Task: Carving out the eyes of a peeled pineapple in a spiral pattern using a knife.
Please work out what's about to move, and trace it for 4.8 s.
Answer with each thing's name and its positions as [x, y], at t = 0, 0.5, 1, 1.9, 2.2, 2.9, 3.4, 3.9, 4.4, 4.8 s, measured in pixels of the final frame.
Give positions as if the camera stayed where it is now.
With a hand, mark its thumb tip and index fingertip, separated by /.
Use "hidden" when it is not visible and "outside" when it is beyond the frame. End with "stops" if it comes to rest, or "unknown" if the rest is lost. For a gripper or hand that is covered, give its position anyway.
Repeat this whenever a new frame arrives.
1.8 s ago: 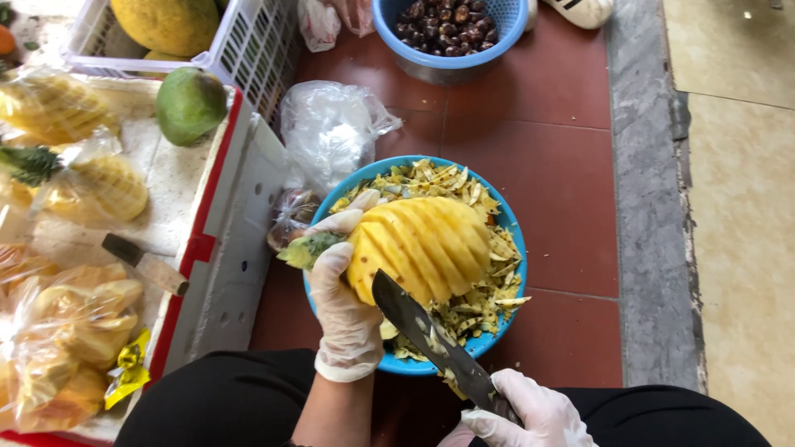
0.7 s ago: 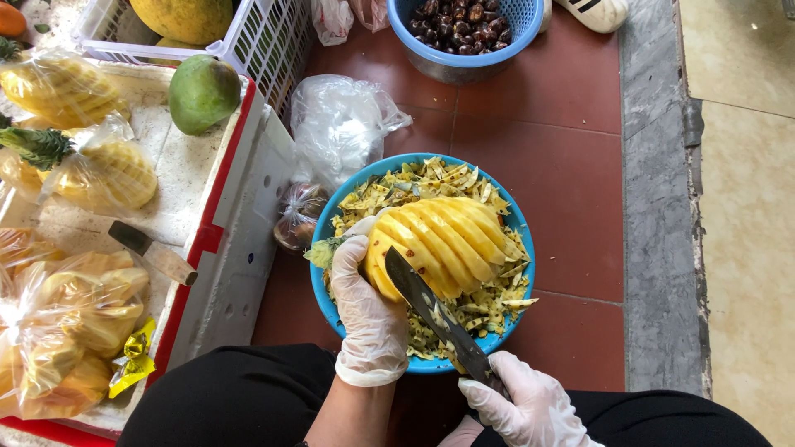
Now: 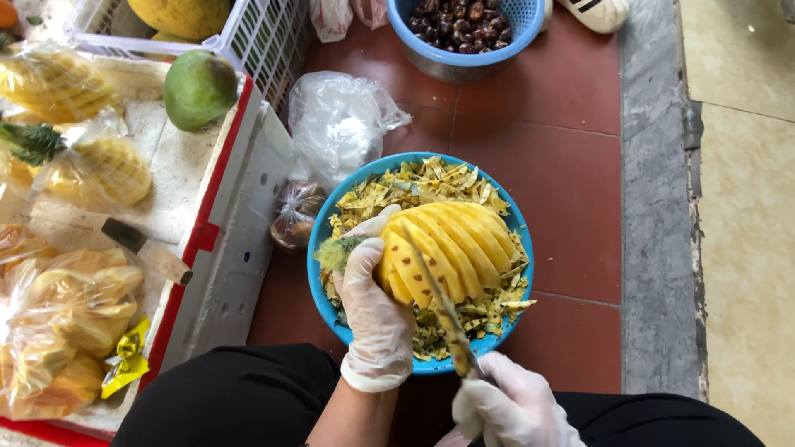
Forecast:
peeled spiral-cut pineapple: [442, 253] [443, 254] [451, 256] [437, 245] [443, 245] [451, 250] [437, 242] [446, 252] [450, 254] [460, 260]
long dark-bladed knife with reddish-brown handle: [452, 330] [476, 320] [475, 312] [457, 327] [460, 323] [461, 315] [488, 307] [483, 310] [477, 309] [473, 298]
left hand: [378, 243]/[382, 215] [374, 239]/[386, 220] [384, 240]/[400, 217] [372, 226]/[373, 214] [376, 228]/[376, 216] [393, 234]/[366, 225] [397, 232]/[381, 216] [386, 231]/[382, 216] [394, 233]/[391, 217] [403, 236]/[383, 219]
right hand: [462, 372]/[473, 408] [493, 360]/[472, 379] [493, 350]/[475, 408] [470, 374]/[480, 384] [474, 368]/[480, 364] [473, 361]/[483, 381] [503, 362]/[487, 356] [502, 356]/[478, 345] [493, 352]/[469, 382] [485, 336]/[461, 391]

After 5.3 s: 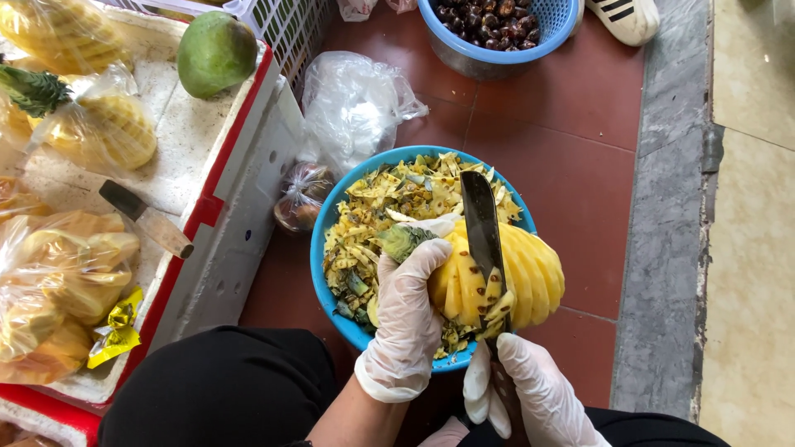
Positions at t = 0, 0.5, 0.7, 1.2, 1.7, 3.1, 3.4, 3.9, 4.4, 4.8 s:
peeled spiral-cut pineapple: [492, 276] [487, 274] [472, 262] [473, 244] [476, 251] [454, 250] [450, 243] [452, 247] [466, 294] [465, 271]
long dark-bladed knife with reddish-brown handle: [493, 298] [496, 297] [534, 310] [482, 322] [470, 300] [487, 329] [566, 308] [535, 300] [544, 357] [554, 268]
left hand: [441, 245]/[425, 221] [458, 265]/[454, 236] [456, 263]/[448, 230] [469, 255]/[449, 227] [461, 265]/[447, 234] [410, 230]/[409, 207] [374, 220]/[393, 205] [354, 229]/[380, 223] [376, 248]/[409, 237] [373, 238]/[413, 222]
right hand: [507, 338]/[471, 393] [510, 330]/[477, 392] [536, 352]/[504, 368] [489, 380]/[488, 405] [480, 357]/[474, 393] [489, 369]/[476, 400] [567, 338]/[522, 363] [542, 311]/[512, 350] [532, 309]/[525, 324] [550, 290]/[552, 313]

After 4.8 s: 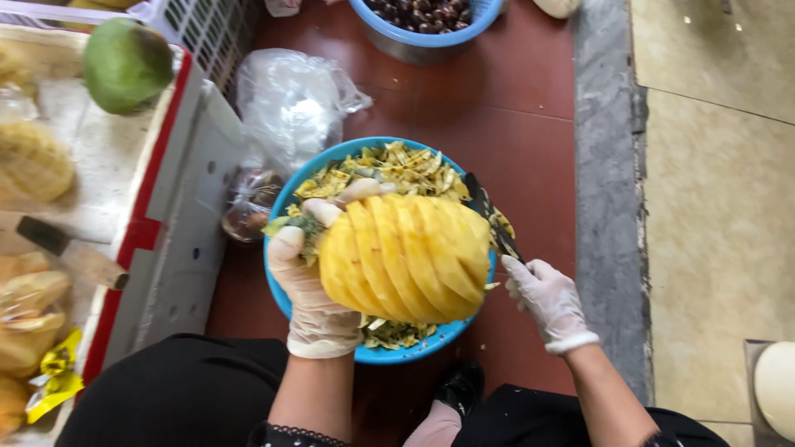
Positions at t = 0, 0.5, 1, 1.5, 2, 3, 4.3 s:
peeled spiral-cut pineapple: [401, 257] [405, 241] [412, 238] [417, 244] [410, 233] [401, 222] hidden
long dark-bladed knife with reddish-brown handle: [504, 241] [489, 253] [522, 277] [535, 262] [494, 257] [580, 307] [383, 312]
left hand: [302, 237]/[343, 215] [317, 208]/[344, 186] [320, 205]/[349, 183] [330, 211]/[341, 190] [328, 202]/[332, 184] [270, 201]/[333, 171] unknown
right hand: [503, 262]/[508, 284] [482, 258]/[498, 264] [526, 293]/[539, 293] [543, 307]/[558, 296] [494, 244]/[493, 276] [592, 323]/[589, 334] [517, 265]/[522, 272]

